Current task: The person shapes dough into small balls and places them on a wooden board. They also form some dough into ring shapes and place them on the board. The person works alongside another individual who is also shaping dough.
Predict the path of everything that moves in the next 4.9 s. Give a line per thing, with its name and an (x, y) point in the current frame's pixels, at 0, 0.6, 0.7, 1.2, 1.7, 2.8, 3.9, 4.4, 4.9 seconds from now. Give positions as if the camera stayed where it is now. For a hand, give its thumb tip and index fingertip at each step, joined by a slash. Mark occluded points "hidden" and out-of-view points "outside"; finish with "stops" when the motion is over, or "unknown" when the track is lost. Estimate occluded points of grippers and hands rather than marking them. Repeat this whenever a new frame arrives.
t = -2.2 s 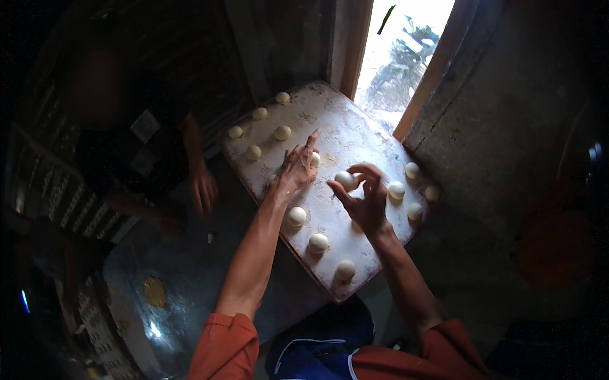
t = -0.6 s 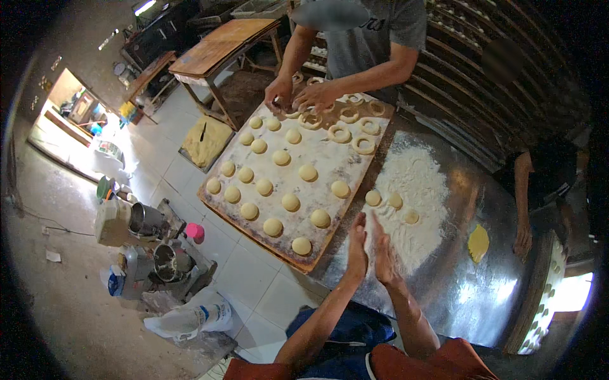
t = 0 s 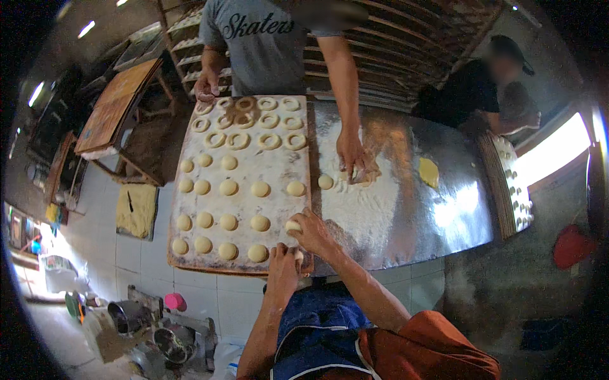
pale dough ball: (298, 256) (283, 269) (304, 252) (339, 193) stops
pale dough piece: (293, 227) (360, 213) (363, 216) (375, 220) (358, 232) (298, 261) (294, 257) stops
pale dough piece: (260, 223) (260, 223) (260, 223) (260, 223) (260, 223) (260, 223) (367, 219) (362, 225) (329, 229)
left hand: (298, 261)/(293, 249) (297, 268)/(293, 258) (319, 251)/(314, 241) (375, 218)/(371, 212) (347, 231)/(342, 227) (290, 258)/(281, 249) (368, 218)/(366, 216) (346, 227)/(343, 220) (312, 219)/(316, 226)
right hand: (293, 230)/(294, 223) (364, 215)/(367, 209) (367, 215)/(371, 211) (378, 227)/(377, 206) (363, 230)/(352, 226) (283, 230)/(276, 213) (366, 226)/(375, 207) (364, 212)/(352, 227) (332, 218)/(328, 227)

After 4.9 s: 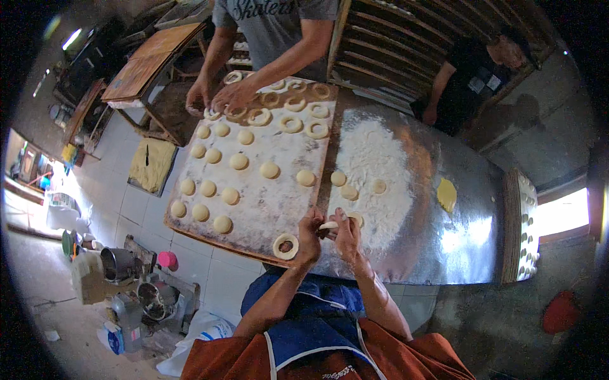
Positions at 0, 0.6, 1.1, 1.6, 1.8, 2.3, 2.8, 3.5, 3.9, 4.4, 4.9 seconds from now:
pale dough piece: (355, 220) (355, 220) (355, 219) (354, 218) (359, 223) (355, 230) (331, 226) (260, 241) (259, 238) stops
pale dough piece: (329, 226) (301, 232) (298, 213) (293, 212) stops
pale dough piece: (223, 224) (223, 224) (223, 224) (223, 224) (223, 224) (223, 224) (223, 224) (223, 224) (223, 224) (241, 239) hidden
pale dough piece: (230, 196) (230, 196) (230, 196) (230, 196) (230, 196) (230, 196) (230, 196) (230, 196) (230, 196) (294, 212) (367, 211)
left hand: (315, 212)/(317, 220) (296, 219)/(292, 222) (292, 202)/(287, 197) (349, 220)/(343, 213) (357, 225)/(357, 220) (354, 236)/(351, 219) (309, 217)/(315, 219) (244, 225)/(245, 229) (252, 234)/(244, 227) (262, 234)/(254, 220) (366, 213)/(362, 206)
right hand: (336, 215)/(330, 224) (311, 219)/(301, 232) (341, 224)/(346, 210) (357, 223)/(366, 213) (357, 228)/(372, 211) (367, 222)/(358, 223) (329, 219)/(328, 217) (263, 246)/(266, 234) (246, 205)/(238, 189) (294, 214)/(297, 202) (368, 216)/(377, 212)

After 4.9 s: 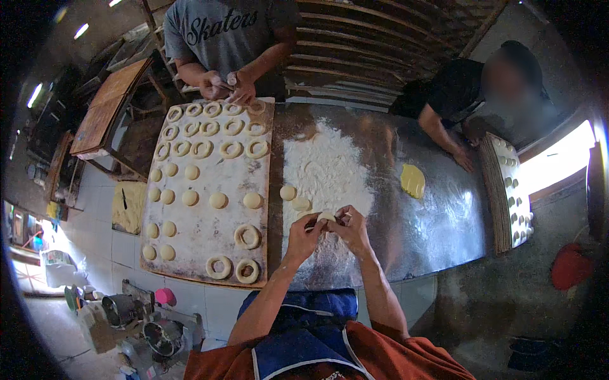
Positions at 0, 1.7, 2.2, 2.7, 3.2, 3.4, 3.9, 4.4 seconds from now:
pale dough piece: hidden (300, 223) (310, 220) (305, 233) (264, 237) (248, 238) (208, 260) (198, 261)
pale dough piece: (325, 218) (231, 245) (220, 235) stops
left hand: (323, 221)/(320, 215) (210, 230)/(219, 236) (249, 232)/(246, 222) (307, 233)/(307, 224) (260, 229)/(260, 230) (222, 238)/(232, 240) (196, 252)/(201, 258) (193, 257)/(186, 254)
right hand: (329, 222)/(338, 217) (233, 249)/(233, 233) (316, 221)/(319, 214) (313, 239)/(312, 218) (275, 223)/(275, 227) (252, 223)/(254, 227) (211, 262)/(214, 256) (194, 239)/(189, 222)

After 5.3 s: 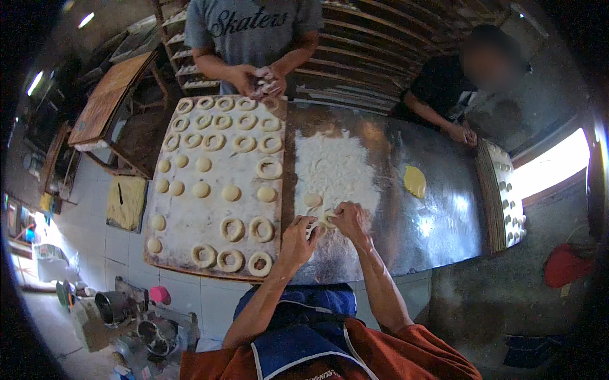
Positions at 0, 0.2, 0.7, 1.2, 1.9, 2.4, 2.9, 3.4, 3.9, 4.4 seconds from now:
pale dough piece: (313, 226) (314, 226) (315, 227) (316, 228) (316, 228) (316, 229) (321, 228) (296, 224) (221, 249) (186, 263)
pale dough piece: (330, 218) (334, 220) (325, 224) (272, 231) (189, 222) (203, 225) stops
left hand: (317, 229)/(312, 218) (330, 222)/(326, 215) (314, 225)/(308, 215) (252, 221)/(263, 229) (197, 212)/(193, 213) (241, 224)/(235, 215) (320, 231)/(318, 219) (288, 219)/(287, 221) (211, 238)/(218, 245) (178, 258)/(189, 260)
right hand: (333, 218)/(340, 210) (332, 224)/(342, 211) (332, 213)/(322, 219) (275, 213)/(275, 231) (224, 222)/(228, 203) (320, 228)/(327, 222) (323, 232)/(323, 211) (302, 208)/(298, 219) (225, 238)/(235, 241) (192, 261)/(199, 261)

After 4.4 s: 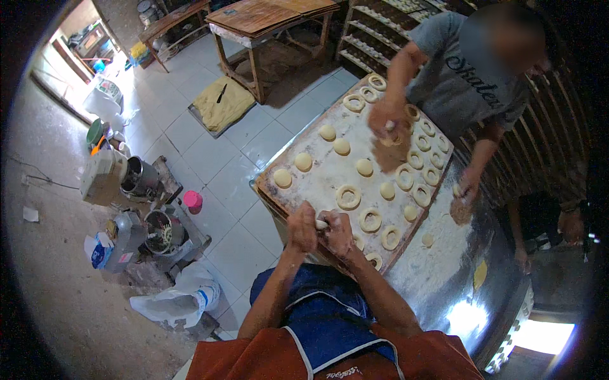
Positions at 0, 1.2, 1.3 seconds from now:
pale dough piece: (322, 224) (313, 210) (313, 210)
pale dough ball: (283, 178) (416, 249) (420, 255)
pale dough ball: (304, 161) (424, 260) (423, 259)
left hand: (306, 210)/(307, 217) (411, 249)/(412, 240) (416, 254)/(418, 244)
right hand: (315, 221)/(316, 225) (421, 259)/(426, 255) (421, 259)/(427, 256)

